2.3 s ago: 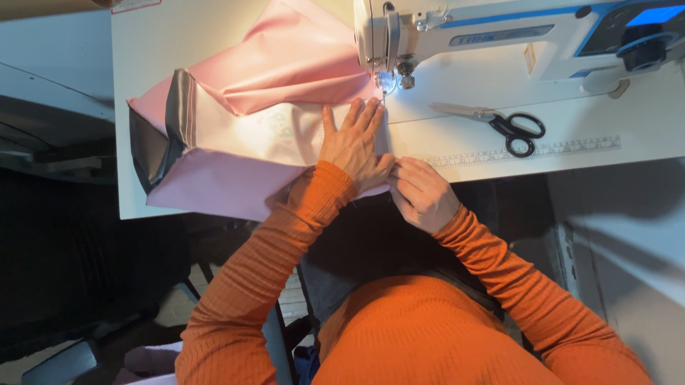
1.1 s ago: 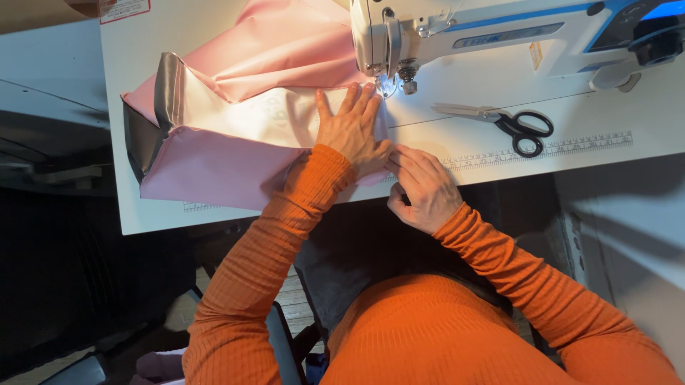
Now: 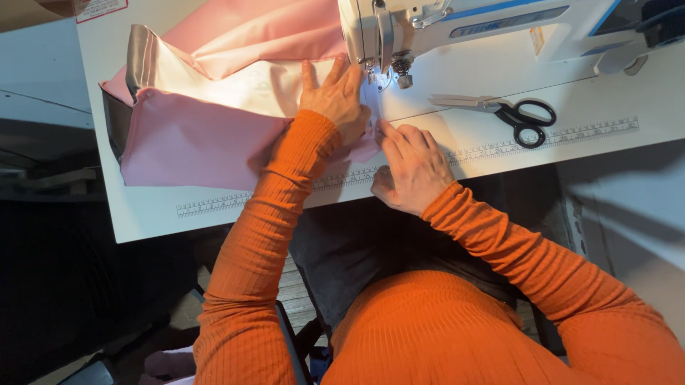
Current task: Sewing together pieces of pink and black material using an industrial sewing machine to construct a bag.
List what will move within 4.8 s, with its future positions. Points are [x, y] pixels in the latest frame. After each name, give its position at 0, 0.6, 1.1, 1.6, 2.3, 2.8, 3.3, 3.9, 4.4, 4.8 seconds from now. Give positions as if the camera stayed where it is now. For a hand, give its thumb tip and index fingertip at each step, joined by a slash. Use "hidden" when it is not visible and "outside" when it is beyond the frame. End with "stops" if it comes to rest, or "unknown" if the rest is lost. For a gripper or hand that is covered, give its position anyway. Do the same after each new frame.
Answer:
pink, white and black fabric bag: [241, 88] [234, 84] [228, 79] [246, 84] [299, 183] [307, 134] [340, 126] [292, 139] [279, 137] [276, 127]
left hand: [364, 110]/[355, 69] [353, 87]/[357, 50] [324, 152]/[314, 108] [152, 152]/[134, 129] [197, 239]/[173, 242] unknown
right hand: [385, 178]/[385, 142] [379, 168]/[383, 129] [403, 178]/[394, 146] [391, 168]/[382, 142] [400, 170]/[373, 167] [416, 146]/[386, 141] [410, 167]/[392, 169] [407, 166]/[399, 167] [399, 158]/[394, 158] [393, 141]/[390, 153]

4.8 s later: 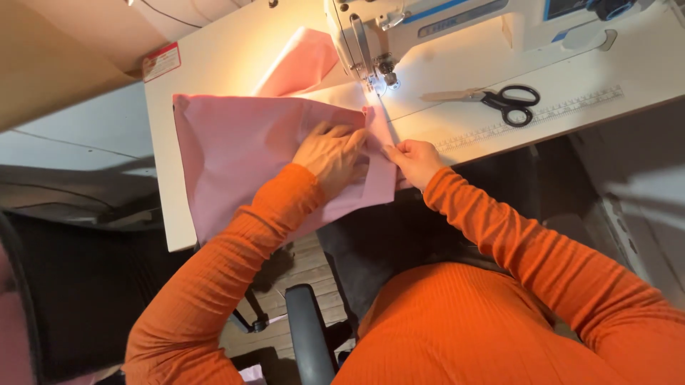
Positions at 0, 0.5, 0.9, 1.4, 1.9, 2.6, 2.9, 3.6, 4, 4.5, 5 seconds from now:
pink, white and black fabric bag: [276, 139] [282, 151] [279, 155] [273, 159] [273, 159] [266, 158] [265, 158] [260, 160] [258, 161] [258, 154] [255, 154]
left hand: [365, 171]/[366, 125] [365, 155]/[363, 127] [363, 161]/[363, 140] [365, 167]/[367, 123] [365, 174]/[367, 129] [362, 173]/[366, 131] [365, 182]/[365, 135] [360, 178]/[363, 140] [359, 176]/[366, 140] [359, 176]/[363, 136] [365, 175]/[360, 133]
right hand: [387, 146]/[387, 158] [394, 161]/[396, 171] [381, 151]/[390, 174] [379, 161]/[390, 185] [379, 174]/[397, 170] [387, 189]/[376, 177] [377, 178]/[371, 153] [356, 179]/[362, 130] [355, 184]/[363, 133] [353, 179]/[362, 127] [355, 172]/[365, 130]

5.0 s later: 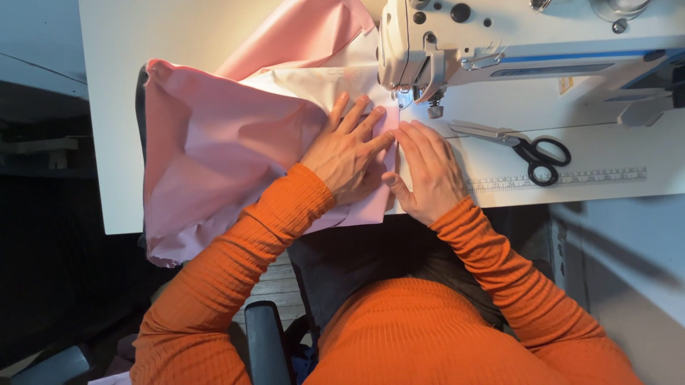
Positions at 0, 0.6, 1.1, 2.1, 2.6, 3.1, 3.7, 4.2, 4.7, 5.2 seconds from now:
pink, white and black fabric bag: [262, 128] [254, 121] [253, 118] [304, 191] [336, 144] [454, 136] [365, 181] [315, 164] [363, 187] [293, 171]
left hand: [383, 176]/[387, 127] [373, 162]/[389, 119] [366, 172]/[375, 131] [157, 231]/[134, 233] [194, 217]/[121, 228] unknown
right hand: [381, 176]/[398, 128] [376, 183]/[403, 130] [403, 178]/[412, 149] [430, 205]/[427, 174] [423, 195]/[411, 181] [456, 199]/[419, 197] [418, 207]/[409, 216] [428, 215]/[414, 221] [442, 240]/[427, 251] [402, 228]/[383, 237]

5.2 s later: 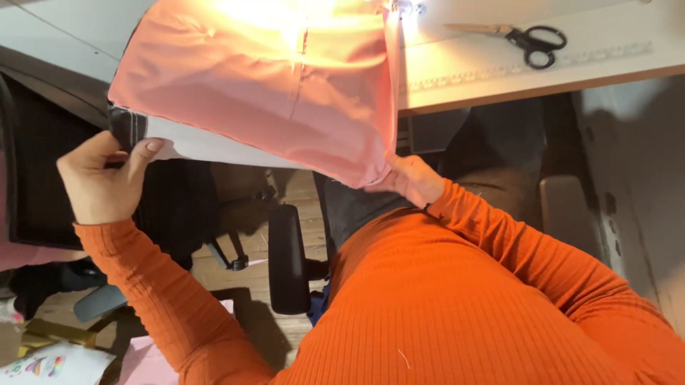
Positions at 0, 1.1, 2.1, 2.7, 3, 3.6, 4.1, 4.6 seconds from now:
pink, white and black fabric bag: [273, 83] [308, 116] [285, 132] [289, 125] [288, 127] [286, 134] [281, 140] [281, 101]
left hand: [157, 147]/[138, 156] [331, 112]/[313, 72] [361, 126]/[387, 45] [363, 126]/[384, 48] [361, 129]/[379, 51] [379, 85]/[384, 52] [372, 101]/[397, 69] [370, 146]/[401, 121]
right hand: [388, 156]/[372, 169] [404, 135]/[395, 156] [394, 147]/[396, 170] [390, 148]/[389, 179] [390, 155]/[393, 179] [391, 156]/[391, 182] [390, 157]/[387, 179] [394, 172]/[389, 193]

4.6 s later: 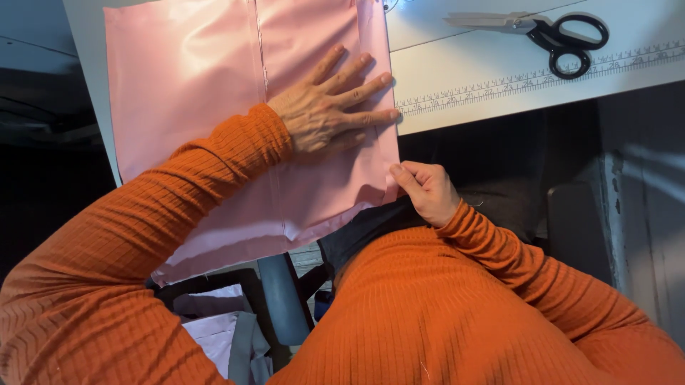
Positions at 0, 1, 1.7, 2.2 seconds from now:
pink, white and black fabric bag: [252, 102] [257, 164] [251, 152] [256, 154]
left hand: [365, 145]/[400, 112] [381, 98]/[374, 71] [380, 90]/[364, 18] [380, 93]/[364, 17]
right hand: [395, 170]/[390, 191] [399, 154]/[392, 152] [399, 157]/[393, 151] [398, 160]/[392, 152]

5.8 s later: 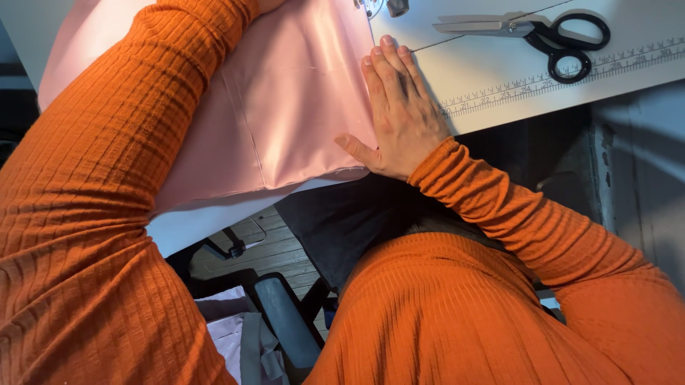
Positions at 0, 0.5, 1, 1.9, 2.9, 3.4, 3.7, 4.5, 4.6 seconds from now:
pink, white and black fabric bag: [257, 96] [257, 91] [262, 76] [232, 81] [237, 113] [236, 121] [235, 124] [230, 125] [235, 121]
right hand: [337, 140]/[371, 55] [337, 134]/[371, 49] [395, 121]/[388, 60] [390, 139]/[387, 123] [409, 149]/[396, 153] [403, 155]/[392, 161] [424, 170]/[416, 168] [414, 163]/[398, 152] [413, 160]/[396, 150]

